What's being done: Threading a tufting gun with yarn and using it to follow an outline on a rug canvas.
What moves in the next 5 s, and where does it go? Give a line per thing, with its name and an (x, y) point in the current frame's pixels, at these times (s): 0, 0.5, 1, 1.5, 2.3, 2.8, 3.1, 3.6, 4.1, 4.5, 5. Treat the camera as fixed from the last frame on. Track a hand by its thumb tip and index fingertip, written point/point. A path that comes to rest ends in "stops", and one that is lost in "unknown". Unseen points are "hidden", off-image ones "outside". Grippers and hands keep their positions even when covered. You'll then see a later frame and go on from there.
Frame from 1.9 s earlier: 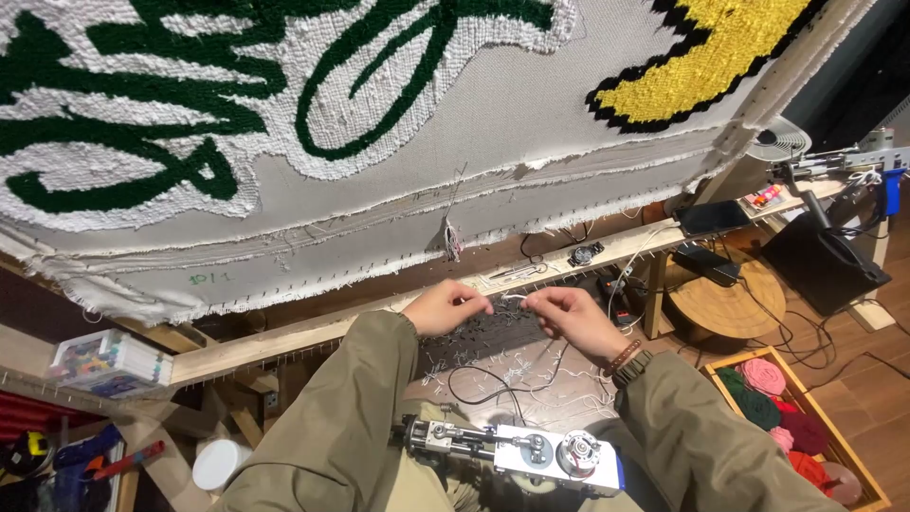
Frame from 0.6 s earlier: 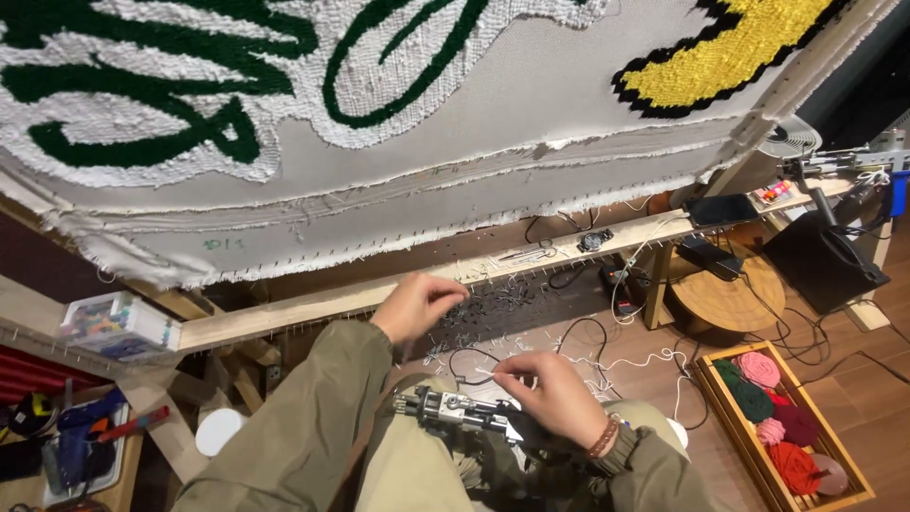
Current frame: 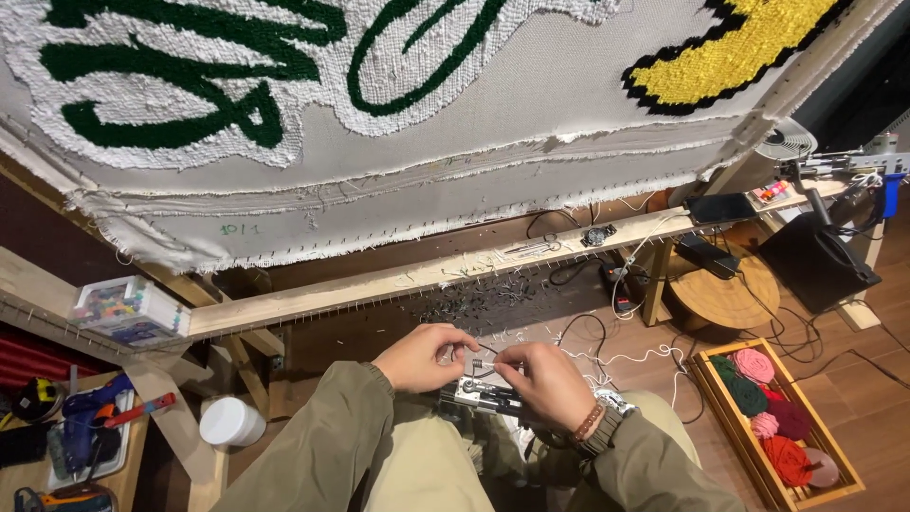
white yarn strand: (488, 366) (470, 361) (445, 341) (431, 353) (426, 366) (441, 351) (436, 357) (437, 363) (427, 366) (422, 372) (417, 381)
left hand: (460, 361)/(479, 354) (464, 359)/(468, 364) (392, 380)/(404, 368) (410, 388)/(415, 383) (417, 382)/(423, 358) (434, 368)/(437, 352) (434, 368)/(437, 347) (438, 375)/(439, 363) (418, 373)/(422, 368) (414, 381)/(417, 370) (402, 390)/(413, 381)
right hand: (494, 366)/(495, 373) (466, 375)/(470, 345) (442, 349)/(443, 358) (432, 350)/(431, 354) (435, 364)/(440, 368) (454, 354)/(442, 352) (447, 359)/(439, 360) (444, 359)/(434, 356) (437, 368)/(432, 370) (436, 371)/(429, 371) (430, 379)/(425, 376)

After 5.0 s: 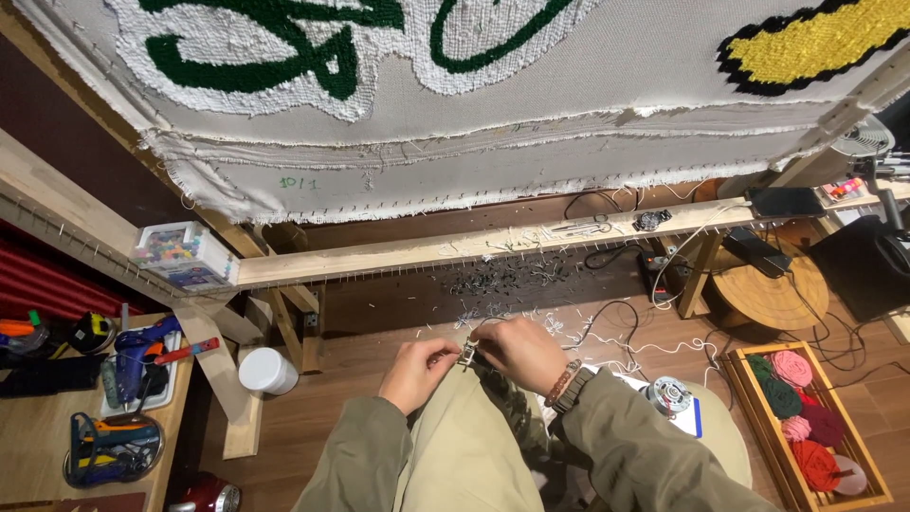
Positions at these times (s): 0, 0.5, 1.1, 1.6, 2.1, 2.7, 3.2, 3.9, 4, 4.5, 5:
silver and blue tufting gun: (661, 402) (661, 402) (661, 402) (661, 402) (661, 402) (661, 402) (661, 402) (661, 402) (661, 402) (661, 402) (595, 390)
white yarn strand: (468, 351) (452, 347) hidden hidden hidden hidden (503, 339) (563, 336) (565, 337) (554, 342) (560, 352)
wire threader with red and white tassel: hidden hidden (463, 292) (490, 246) (497, 181) (511, 186) stops
left hand: (451, 359)/(462, 351) (388, 354)/(393, 350) (445, 294)/(448, 288) (455, 258)/(461, 248) (448, 261)/(447, 251) (441, 303)/(454, 300) (459, 363)/(473, 323) (464, 353)/(470, 348) (463, 354)/(470, 348) (478, 382)/(478, 348) (503, 386)/(480, 336)
right hand: (483, 351)/(478, 347) (488, 345)/(480, 339) (463, 264)/(461, 261) (491, 208)/(485, 202) (575, 113)/(573, 103) (550, 117)/(554, 106) (538, 332)/(511, 327) (589, 343)/(585, 346) (593, 345)/(588, 348) (593, 355)/(568, 336) (683, 444)/(672, 372)

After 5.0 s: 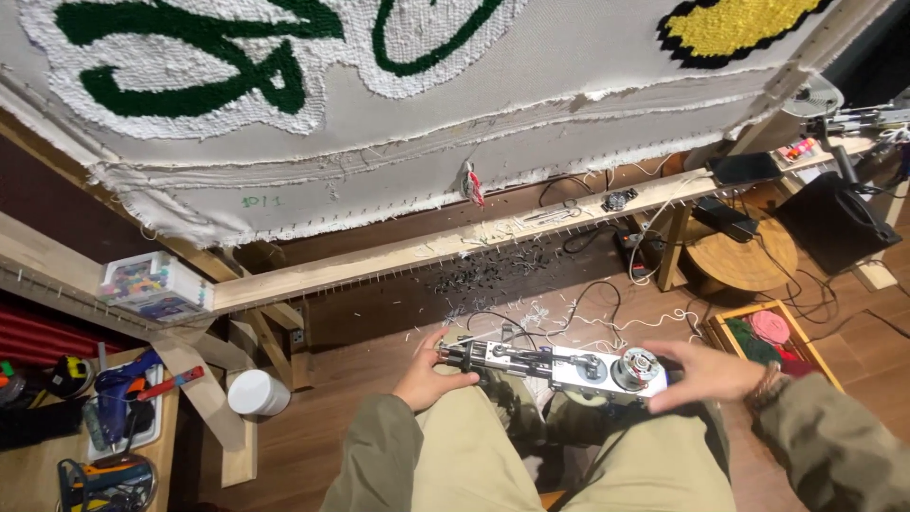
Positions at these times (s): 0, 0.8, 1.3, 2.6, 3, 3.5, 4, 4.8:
silver and blue tufting gun: (562, 368) (614, 332) (710, 139) hidden hidden hidden hidden hidden
white yarn strand: (529, 336) (501, 258) (500, 117) outside outside outside outside outside
left hand: (475, 376)/(451, 330) (482, 312)/(490, 305) (477, 186)/(496, 194) outside outside outside outside outside
right hand: (650, 409)/(637, 342) (678, 368)/(656, 325) (808, 281)/(689, 250) outside outside outside outside unknown

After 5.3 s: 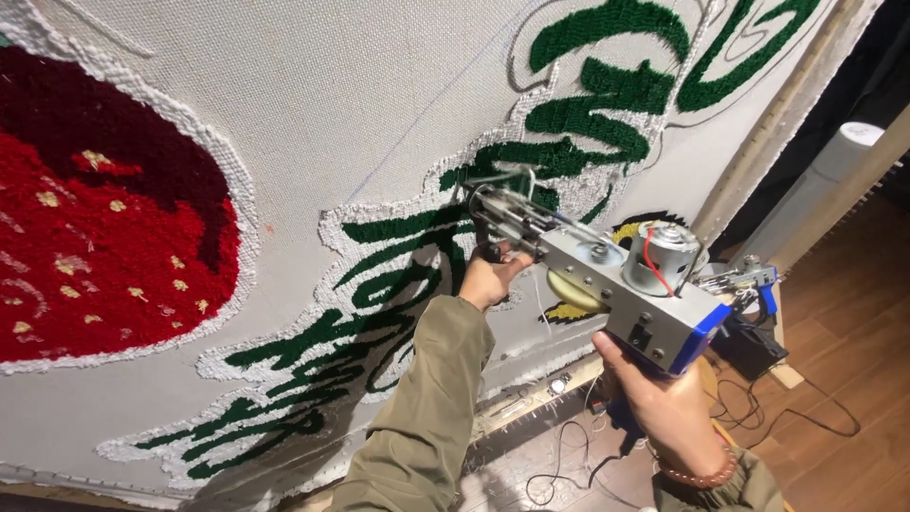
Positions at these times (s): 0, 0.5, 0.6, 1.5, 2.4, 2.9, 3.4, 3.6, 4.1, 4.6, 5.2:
silver and blue tufting gun: (590, 266) (632, 286) (640, 289) (632, 297) (636, 292) (622, 283) (592, 275) (586, 273) (585, 276) (580, 273) (586, 268)
white yarn strand: (503, 176) (525, 194) (531, 196) (527, 216) (529, 214) (522, 207) (510, 195) (507, 192) (508, 191) (505, 189) (503, 177)
left hand: (529, 255)/(522, 245) (558, 276)/(546, 301) (566, 279)/(555, 297) (564, 301)/(566, 300) (573, 299)/(569, 300) (565, 292)/(559, 291) (536, 268)/(532, 281) (530, 269)/(528, 278) (530, 270)/(532, 278) (525, 268)/(520, 270) (531, 255)/(533, 247)
right hand: (600, 340)/(611, 313) (659, 360)/(667, 362) (670, 367)/(677, 366) (664, 371)/(669, 370) (672, 358)/(678, 361) (656, 350)/(660, 350) (613, 338)/(621, 326) (606, 337)/(612, 321) (601, 335)/(616, 358) (597, 332)/(602, 324) (602, 327)/(608, 322)

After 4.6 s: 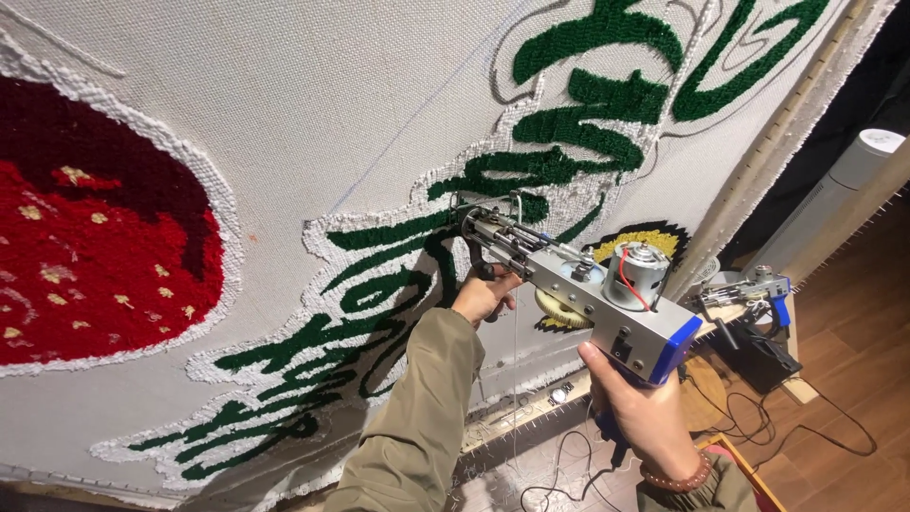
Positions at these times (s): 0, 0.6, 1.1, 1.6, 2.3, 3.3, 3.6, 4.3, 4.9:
silver and blue tufting gun: (573, 284) (579, 280) (595, 284) (657, 305) (630, 309) (583, 293) (574, 288) (603, 290) (661, 318)
white yarn strand: (498, 198) (495, 186) (505, 188) (541, 203) (524, 226) (504, 204) (502, 200) (508, 194) (547, 215)
left hand: (521, 277)/(516, 278) (525, 264)/(529, 256) (532, 272)/(512, 269) (574, 293)/(558, 288) (562, 306)/(565, 311) (535, 285)/(527, 292) (526, 276)/(529, 277) (542, 281)/(514, 281) (583, 307)/(573, 307)
right hand: (585, 348)/(591, 339) (589, 343)/(598, 337) (609, 349)/(624, 327) (689, 380)/(693, 367) (659, 382)/(665, 385) (598, 363)/(607, 371) (592, 358)/(601, 340) (616, 358)/(626, 392) (693, 394)/(698, 402)

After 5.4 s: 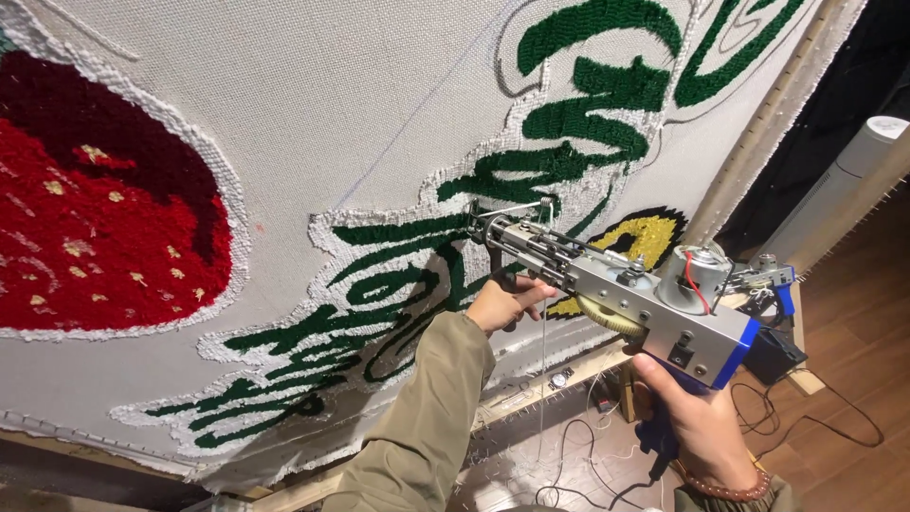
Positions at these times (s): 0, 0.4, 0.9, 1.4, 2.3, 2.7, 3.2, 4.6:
silver and blue tufting gun: (616, 289) (600, 282) (570, 269) (573, 264) (645, 287) (639, 296) (619, 297) (566, 274)
white yarn strand: (519, 208) (511, 200) (503, 186) (500, 173) (536, 190) (527, 206) (520, 212) (494, 178)
left hand: (553, 289)/(556, 292) (547, 283)/(547, 287) (527, 269)/(520, 273) (524, 248)/(530, 246) (564, 275)/(554, 271) (562, 288)/(558, 296) (556, 296)/(558, 299) (515, 255)/(521, 258)
right hand: (636, 356)/(644, 358) (618, 346)/(627, 357) (583, 333)/(591, 319) (581, 323)/(671, 344) (670, 361)/(677, 361) (665, 370)/(673, 380) (641, 364)/(646, 377) (569, 335)/(586, 323)

